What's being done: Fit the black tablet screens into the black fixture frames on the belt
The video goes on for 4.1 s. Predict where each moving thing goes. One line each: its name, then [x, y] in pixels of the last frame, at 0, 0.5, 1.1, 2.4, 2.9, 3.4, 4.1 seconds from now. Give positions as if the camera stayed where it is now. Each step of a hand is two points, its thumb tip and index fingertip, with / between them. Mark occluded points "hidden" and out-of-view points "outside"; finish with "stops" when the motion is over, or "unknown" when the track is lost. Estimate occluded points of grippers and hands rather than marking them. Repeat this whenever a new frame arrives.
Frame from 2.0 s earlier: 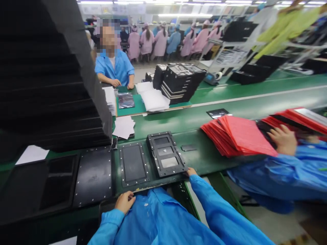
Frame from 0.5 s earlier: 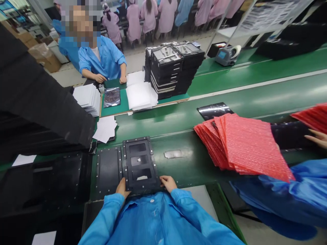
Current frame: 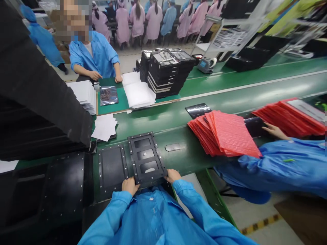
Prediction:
glossy black tablet screen: [198, 110] [198, 110] [198, 110] [198, 110] [188, 121] [176, 133] [143, 158]
left hand: [138, 182]/[135, 180] [136, 183]/[134, 180] [135, 183]/[132, 181] [131, 192]/[132, 200] unknown
right hand: [166, 177]/[164, 174] [165, 174]/[164, 173] [166, 175]/[165, 173] [173, 127]/[170, 129] unknown

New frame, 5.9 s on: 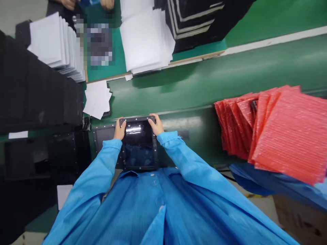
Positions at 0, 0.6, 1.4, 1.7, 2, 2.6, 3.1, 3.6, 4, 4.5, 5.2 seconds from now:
black fixture cover plate: [104, 140] [104, 140] [104, 140] [111, 147] [108, 155] [138, 149] [140, 148] [131, 152] [131, 152] [131, 152] hidden
black studded fixture plate: [62, 154] [62, 154] [62, 154] [62, 154] [62, 154] [62, 154] [62, 154] [62, 154] [67, 161] [106, 160] [142, 146]
left hand: [125, 122]/[123, 119] [139, 170]/[141, 163] [107, 155]/[104, 147] [109, 153]/[103, 147] [106, 160]/[110, 156] [143, 175]/[145, 170] [127, 170]/[127, 162] [63, 168]/[54, 169] [66, 157]/[60, 156] [95, 157]/[98, 153] [159, 157]/[150, 143]
right hand: [148, 121]/[148, 118] [142, 126]/[139, 121] [146, 168]/[142, 157] [146, 174]/[141, 163] [132, 166]/[133, 157] [151, 149]/[150, 146] [154, 154]/[158, 144] [92, 164]/[99, 153] [75, 166]/[82, 158] [119, 161]/[128, 150] [170, 143]/[174, 136]

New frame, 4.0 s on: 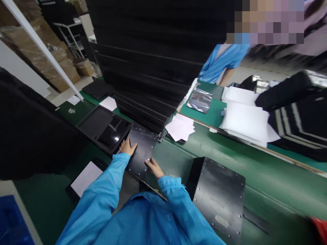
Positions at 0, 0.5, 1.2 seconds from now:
black studded fixture plate: [141, 150] [193, 183] [238, 202]
left hand: [134, 145]/[128, 139] [176, 169]/[174, 167] [252, 233]/[238, 204]
right hand: [145, 160]/[145, 156] [204, 196]/[203, 188] [258, 224]/[256, 216]

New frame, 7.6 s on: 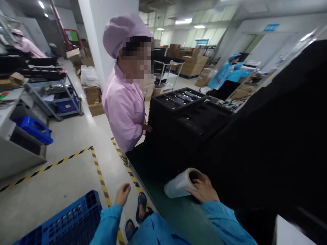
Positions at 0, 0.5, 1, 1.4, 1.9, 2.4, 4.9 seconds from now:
roll of clear stretch film: [182, 184] [176, 174] [169, 169] [163, 166] [165, 171] [166, 171] hidden
phone screen with silver back: [165, 102] [165, 102] [165, 102] [172, 106] [171, 101] [170, 103] [168, 104]
right hand: [187, 187]/[189, 186] [176, 174]/[176, 173] [166, 164]/[167, 165] [160, 162]/[161, 161] [164, 166]/[166, 166] [162, 164]/[165, 166] unknown

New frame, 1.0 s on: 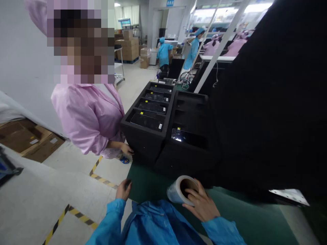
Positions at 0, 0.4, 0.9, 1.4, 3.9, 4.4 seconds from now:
roll of clear stretch film: [181, 191] [176, 193] [181, 199] [182, 198] hidden [178, 199]
left hand: [131, 182]/[133, 182] [150, 124]/[148, 115] [143, 120]/[144, 121] [140, 121]/[138, 117] [134, 136]/[135, 123] [140, 131]/[135, 120]
right hand: [185, 201]/[185, 200] [177, 205]/[177, 200] [184, 206]/[184, 201] [181, 205]/[183, 203] unknown

